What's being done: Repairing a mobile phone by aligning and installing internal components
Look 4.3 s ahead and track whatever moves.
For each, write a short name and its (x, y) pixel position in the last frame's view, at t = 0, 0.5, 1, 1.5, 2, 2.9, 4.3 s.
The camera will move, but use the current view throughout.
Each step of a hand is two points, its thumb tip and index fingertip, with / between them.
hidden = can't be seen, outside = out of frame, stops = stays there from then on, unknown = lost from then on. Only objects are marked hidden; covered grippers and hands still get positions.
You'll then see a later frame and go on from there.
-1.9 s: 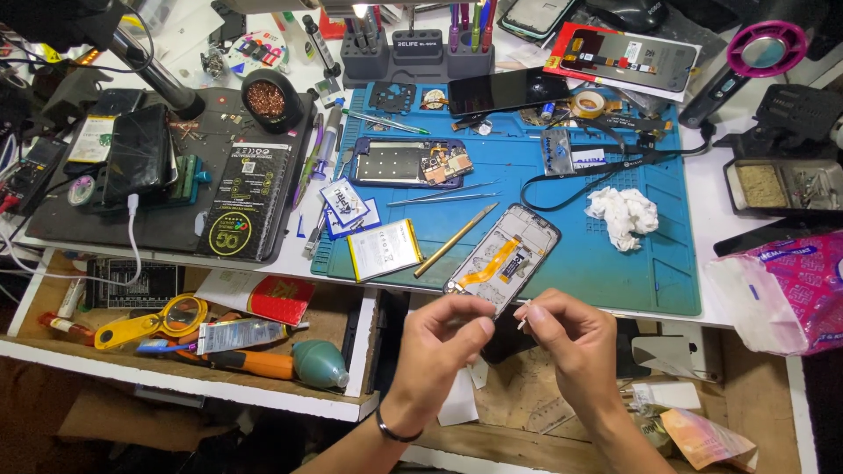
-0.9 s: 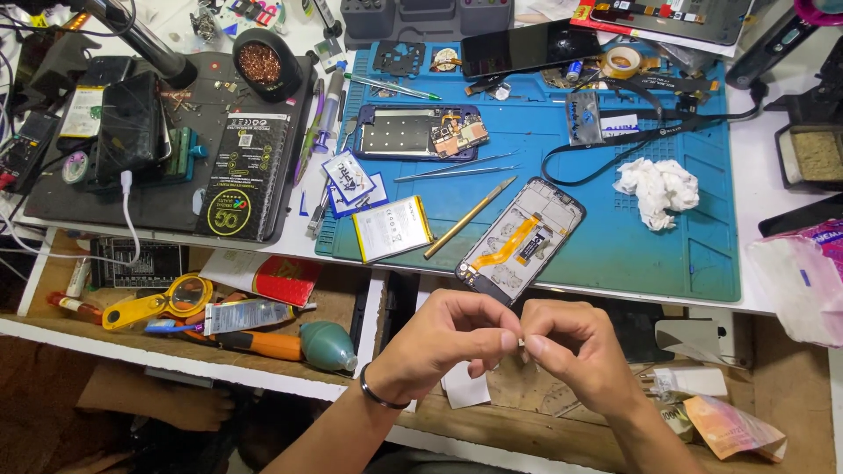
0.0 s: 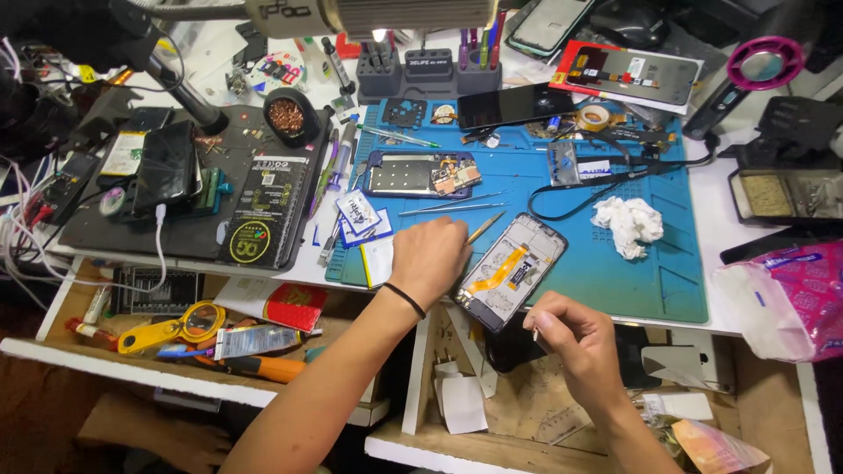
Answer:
gold-handled craft knife: (474, 236) (511, 269) (518, 297) (516, 289) (534, 326) (540, 331) (541, 332)
tiny flex cable component: (536, 332) (532, 336) (529, 331) (559, 329) (563, 318) stops
left hand: (467, 245)/(449, 248) (492, 287)/(501, 279) (522, 319)/(525, 324) (500, 313)/(512, 297) (517, 345)/(526, 334) (521, 354)/(532, 336) (521, 355)/(532, 339)
right hand: (538, 315)/(530, 336) (537, 321)/(527, 341) (533, 324)/(532, 343) (558, 308)/(551, 330) (571, 316)/(562, 328) stops

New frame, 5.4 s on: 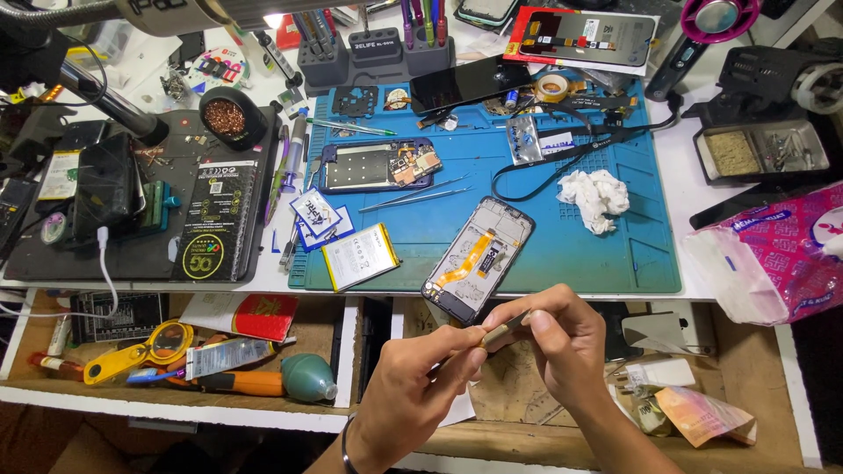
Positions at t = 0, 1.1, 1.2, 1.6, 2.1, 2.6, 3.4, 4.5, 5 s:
gold-handled craft knife: (489, 338) (462, 325) (444, 319) (467, 298) (438, 279) (471, 282) (480, 325) stops
tiny flex cable component: (526, 319) hidden hidden hidden (522, 305) (518, 298) (516, 302) (520, 306) (520, 307)
left hand: (479, 356)/(489, 339) (454, 341)/(466, 316) (473, 347)/(466, 336) (486, 319)/(483, 329) (478, 289)/(477, 297) (511, 294)/(512, 302) (478, 341)/(489, 321) (485, 336)/(497, 318) (486, 339)/(495, 321)
right hand: (535, 312)/(516, 321) (521, 316)/(502, 324) (512, 320)/(498, 329) (503, 325)/(495, 330) (527, 316)/(506, 306) (527, 300)/(523, 296) (524, 297)/(527, 304) (526, 304)/(531, 316) (527, 306)/(529, 316)

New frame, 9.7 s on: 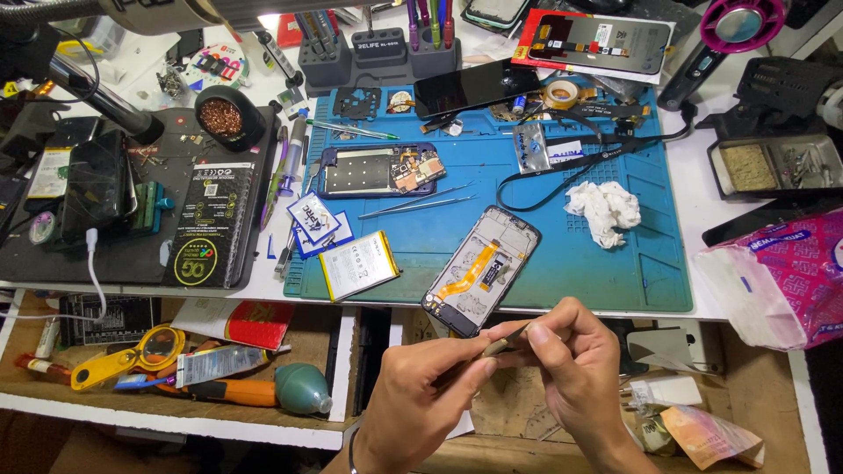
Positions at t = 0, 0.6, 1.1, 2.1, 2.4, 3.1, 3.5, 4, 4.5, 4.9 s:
gold-handled craft knife: (491, 348) (492, 349) (490, 348) (488, 348) (486, 345) (449, 331) (467, 339) (470, 351) (472, 357) (466, 344)
tiny flex cable component: (526, 330) (526, 331) (525, 332) (521, 329) (517, 327) (515, 331) (507, 329) (505, 328) (500, 333) (498, 332)
left hand: (492, 365)/(499, 345) (490, 366)/(495, 349) (488, 364)/(506, 332) (488, 364)/(497, 356) (487, 361)/(497, 346) (483, 339)/(480, 324) (505, 341)/(498, 326) (505, 347)/(494, 333) (490, 336)/(491, 338) (480, 326)/(485, 328)
right hand: (535, 328)/(535, 342) (535, 328)/(533, 342) (534, 328)/(530, 342) (529, 329)/(526, 343) (525, 329)/(516, 335) (523, 330)/(508, 333) (520, 333)/(512, 335) (515, 333)/(512, 337) (508, 335)/(504, 343) (507, 333)/(489, 326)

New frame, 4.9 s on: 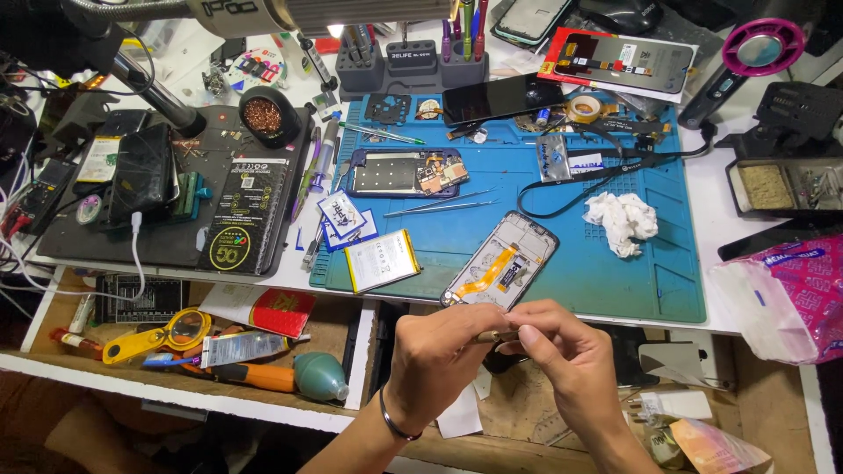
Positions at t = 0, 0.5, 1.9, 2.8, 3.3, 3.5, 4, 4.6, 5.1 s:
gold-handled craft knife: (487, 336) (482, 327) (492, 326) (474, 305) (458, 293) (426, 279) hidden hidden hidden
small white backing strip: hidden hidden (514, 327) (495, 308) (482, 292) (462, 267) (429, 225) (438, 233) (445, 239)
left hand: (500, 320)/(506, 322) (504, 321)/(503, 310) (494, 325)/(497, 320) (474, 314)/(468, 306) (465, 302)/(459, 296) (447, 277)/(440, 277) (426, 232)/(412, 236) (493, 271)/(524, 242) (689, 242)/(689, 249)
right hand: (524, 331)/(507, 324) (520, 331)/(504, 319) (517, 329)/(513, 324) (521, 323)/(514, 323) (526, 325)/(519, 326) (527, 324)/(519, 326) (537, 319)/(529, 319) (494, 373)/(492, 372) (471, 429)/(471, 431)

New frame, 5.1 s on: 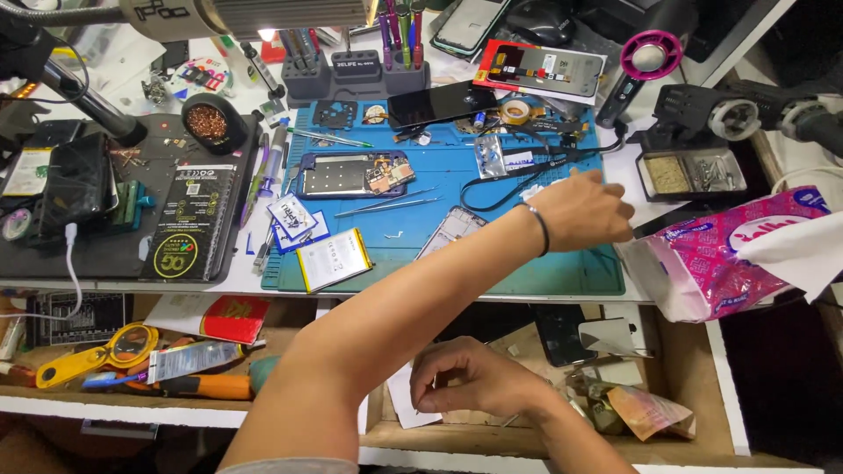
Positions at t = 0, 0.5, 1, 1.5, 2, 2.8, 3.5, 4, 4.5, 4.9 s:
gold-handled craft knife: hidden (610, 230) (621, 215) stops
phone frame with orange flex cable: (452, 234) (452, 234) (452, 234) (452, 234) (452, 234) (434, 280) (398, 312) (383, 316) (408, 312) (420, 306)
tiny flex cable component: hidden hidden (473, 296) (473, 291) (405, 254) (418, 280) (409, 304) (410, 311) (417, 312) (418, 310)
left hand: (608, 228)/(608, 234) (602, 186)/(621, 200) (442, 297)/(446, 292) (466, 297)/(466, 300) (408, 256)/(408, 264) (420, 278)/(421, 285) (404, 306)/(407, 308) (405, 313)/(407, 322) (412, 314)/(415, 319) (413, 312)/(415, 318)
right hand: (419, 407)/(419, 409) (446, 352)/(445, 356) (482, 297)/(480, 305) (482, 295)/(482, 303) (468, 299)/(483, 276) (470, 298)/(515, 238) (465, 314)/(445, 283) (414, 287)/(427, 252) (430, 291)/(439, 259) (426, 304)/(453, 255)

